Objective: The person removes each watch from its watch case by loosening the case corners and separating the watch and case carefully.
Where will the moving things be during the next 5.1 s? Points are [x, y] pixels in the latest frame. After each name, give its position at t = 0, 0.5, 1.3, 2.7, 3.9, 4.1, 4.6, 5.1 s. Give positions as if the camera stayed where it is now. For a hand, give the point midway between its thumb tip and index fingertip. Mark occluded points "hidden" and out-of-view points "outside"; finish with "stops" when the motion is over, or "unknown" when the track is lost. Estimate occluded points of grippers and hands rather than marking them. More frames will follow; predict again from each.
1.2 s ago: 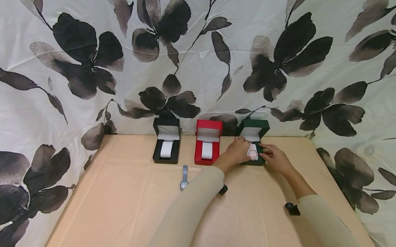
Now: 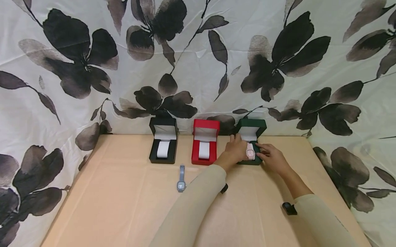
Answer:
pink wristwatch: [251, 152] [251, 154] [250, 151] [254, 152] [242, 149] [238, 148] [227, 150] [214, 154]
white watch cushion: [249, 151] [249, 153] [248, 149] [250, 149] [238, 146] [235, 145] [223, 147] [211, 150]
left hand: [251, 153] [252, 155] [251, 151] [254, 151] [242, 146] [239, 145] [227, 146] [214, 150]
right hand: [262, 149] [262, 151] [262, 148] [264, 150] [249, 148] [246, 147] [234, 150] [222, 153]

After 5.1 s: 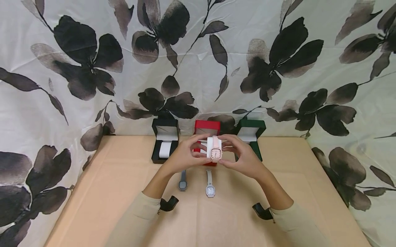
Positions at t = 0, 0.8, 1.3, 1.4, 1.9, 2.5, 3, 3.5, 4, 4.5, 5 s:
right hand: [224, 150] [218, 150] [215, 150] [214, 150] [213, 150] [213, 150] [212, 152] [214, 152] [215, 152] stops

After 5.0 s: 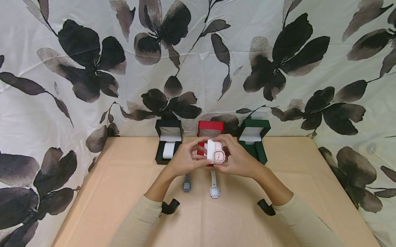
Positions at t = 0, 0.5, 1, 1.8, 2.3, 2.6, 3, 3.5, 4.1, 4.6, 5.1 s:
pink wristwatch: [219, 154] [219, 155] [220, 155] [220, 155] [220, 156] [220, 156] [223, 155] [223, 155] [224, 156] [225, 155] [229, 154]
left hand: [215, 151] [215, 151] [215, 151] [215, 152] [213, 152] [214, 152] [212, 152] [212, 151] [211, 152] [208, 153] [206, 152]
right hand: [219, 155] [219, 154] [219, 154] [220, 154] [220, 155] [220, 156] [222, 155] [223, 153] [226, 154] [228, 152] [232, 151]

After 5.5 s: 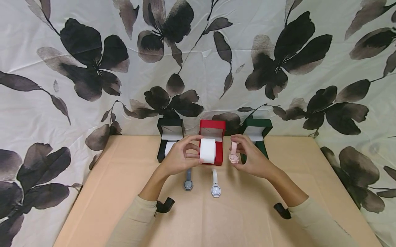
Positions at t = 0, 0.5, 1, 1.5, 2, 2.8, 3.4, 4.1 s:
pink wristwatch: [234, 155] [235, 163] [235, 170] [235, 174] [236, 179] [237, 183] stops
right hand: [236, 153] [239, 161] [237, 169] [237, 174] [238, 179] [238, 183] [238, 183] [244, 173]

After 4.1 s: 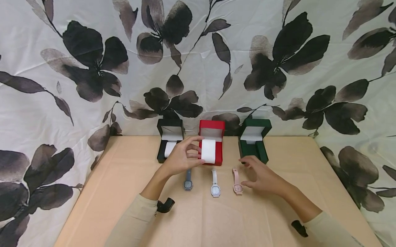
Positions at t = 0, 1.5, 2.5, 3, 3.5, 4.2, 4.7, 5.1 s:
white watch cushion: [209, 151] [224, 147] [239, 149] [246, 148] [251, 145] [253, 146] [256, 148] [256, 150]
left hand: [209, 151] [225, 147] [240, 149] [247, 148] [252, 144] [255, 145] [258, 147] [259, 149]
right hand: [244, 173] [268, 145] [268, 148] [268, 147] [267, 145] [268, 147] stops

